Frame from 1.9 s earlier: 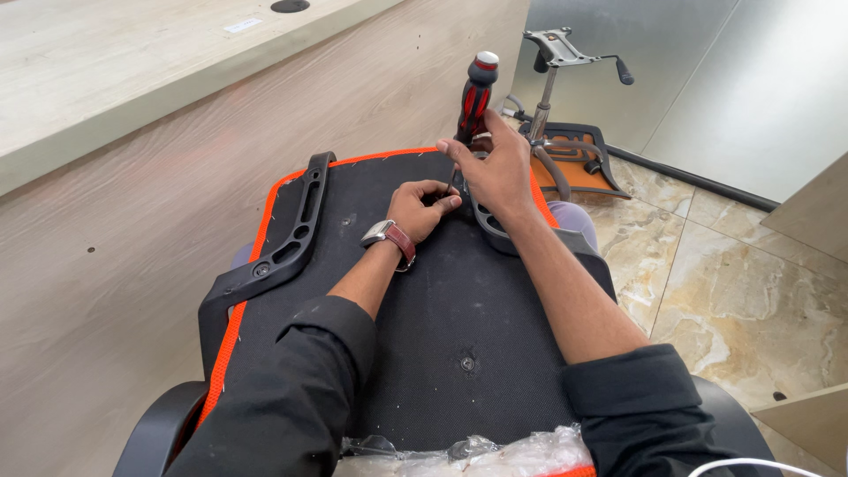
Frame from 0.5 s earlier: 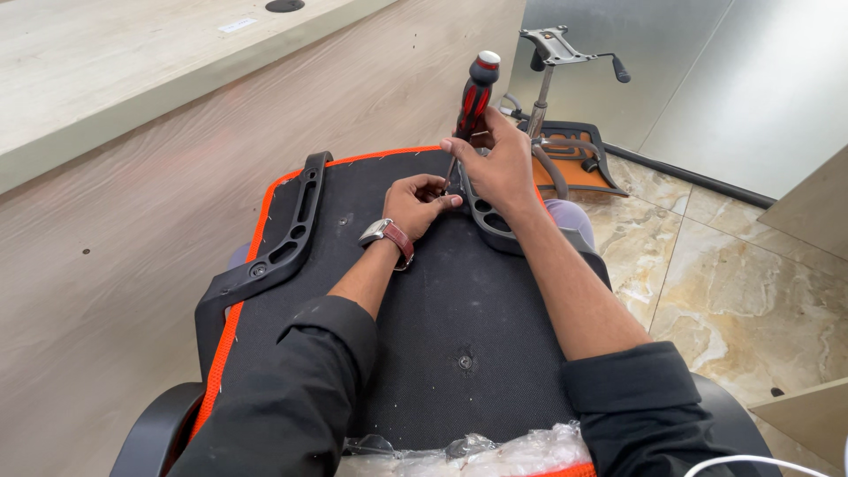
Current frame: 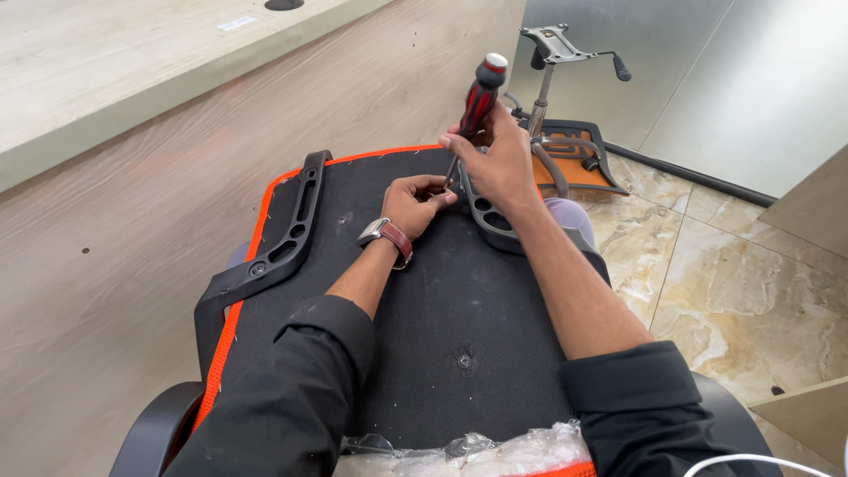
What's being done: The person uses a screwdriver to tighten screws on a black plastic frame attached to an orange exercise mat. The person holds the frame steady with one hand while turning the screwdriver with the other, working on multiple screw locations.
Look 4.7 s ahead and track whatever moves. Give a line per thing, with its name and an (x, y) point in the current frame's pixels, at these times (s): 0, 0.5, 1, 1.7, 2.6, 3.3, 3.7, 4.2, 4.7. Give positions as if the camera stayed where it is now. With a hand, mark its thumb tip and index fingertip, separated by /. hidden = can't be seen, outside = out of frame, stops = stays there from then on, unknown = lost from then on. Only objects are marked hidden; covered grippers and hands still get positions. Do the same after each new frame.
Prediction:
right hand: (445, 139)/(466, 113) (448, 138)/(471, 114) (444, 150)/(454, 114) (446, 142)/(459, 118) (443, 145)/(460, 121) (449, 146)/(454, 114) (450, 149)/(454, 116) (441, 152)/(450, 123) (448, 146)/(464, 123)

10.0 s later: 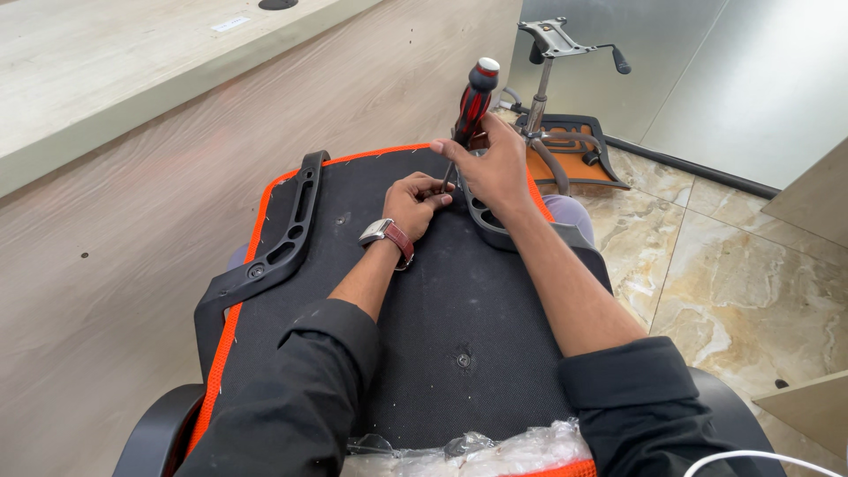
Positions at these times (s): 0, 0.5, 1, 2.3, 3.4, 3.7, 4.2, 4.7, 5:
right hand: (439, 146)/(462, 132) (442, 147)/(457, 117) (443, 148)/(451, 113) (440, 150)/(455, 134) (453, 153)/(452, 118) (444, 146)/(459, 123) stops

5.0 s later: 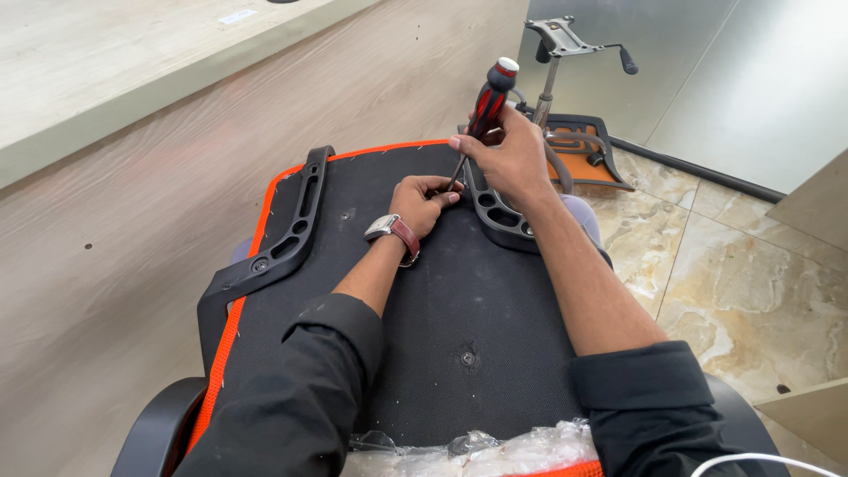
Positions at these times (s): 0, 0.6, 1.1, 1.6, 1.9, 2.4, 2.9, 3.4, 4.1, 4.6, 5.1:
red and black screwdriver: (485, 113) (485, 115) (486, 116) (479, 116) (475, 113) (476, 113) (465, 119) (473, 116) stops
right hand: (452, 142)/(473, 123) (453, 142)/(471, 125) (454, 145)/(471, 124) (452, 151)/(466, 124) (455, 149)/(469, 124) (454, 145)/(465, 115) (448, 156)/(453, 120) (457, 152)/(459, 115) (449, 147)/(467, 124) (446, 150)/(455, 117) (455, 149)/(460, 117)

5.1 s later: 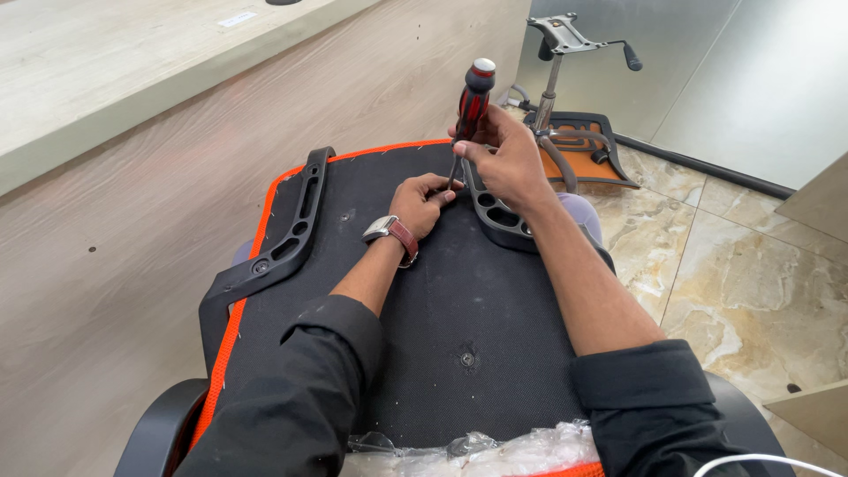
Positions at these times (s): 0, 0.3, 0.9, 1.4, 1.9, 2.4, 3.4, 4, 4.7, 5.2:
red and black screwdriver: (470, 113) (473, 114) (474, 113) (471, 114) (468, 116) (480, 113) (482, 116) (480, 119) (479, 128) (478, 128)
right hand: (455, 147)/(459, 115) (447, 143)/(462, 121) (457, 145)/(461, 113) (451, 145)/(460, 115) (450, 152)/(462, 121) (457, 149)/(466, 113) (452, 153)/(469, 132) (444, 152)/(469, 141) (460, 163)/(456, 128) (459, 161)/(455, 127)

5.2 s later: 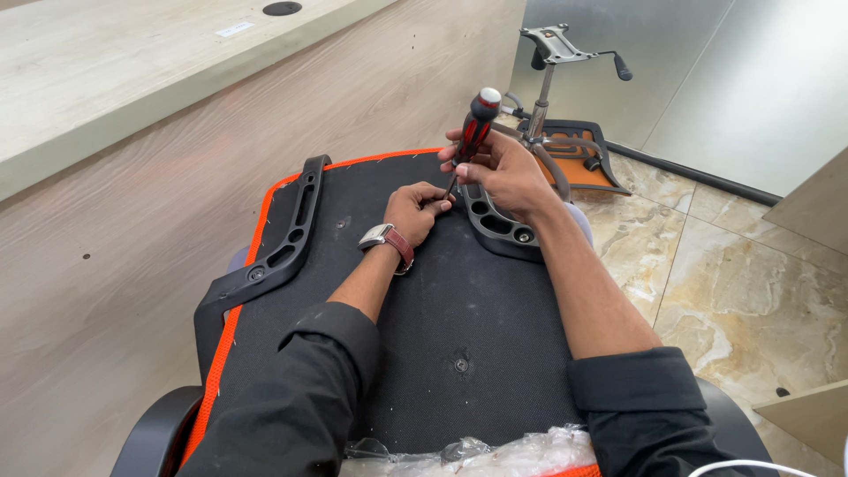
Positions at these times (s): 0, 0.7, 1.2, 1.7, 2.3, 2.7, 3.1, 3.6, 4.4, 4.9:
red and black screwdriver: (472, 136) (476, 132) (470, 129) (474, 129) (469, 136) (475, 127) (464, 127) (457, 127) stops
right hand: (453, 170)/(449, 136) (448, 165)/(460, 144) (445, 163)/(458, 138) (448, 167)/(465, 146) (440, 168)/(452, 139) (448, 162)/(462, 141) (446, 161)/(463, 137) (442, 163)/(461, 139) (446, 155)/(449, 127) (446, 161)/(445, 133)

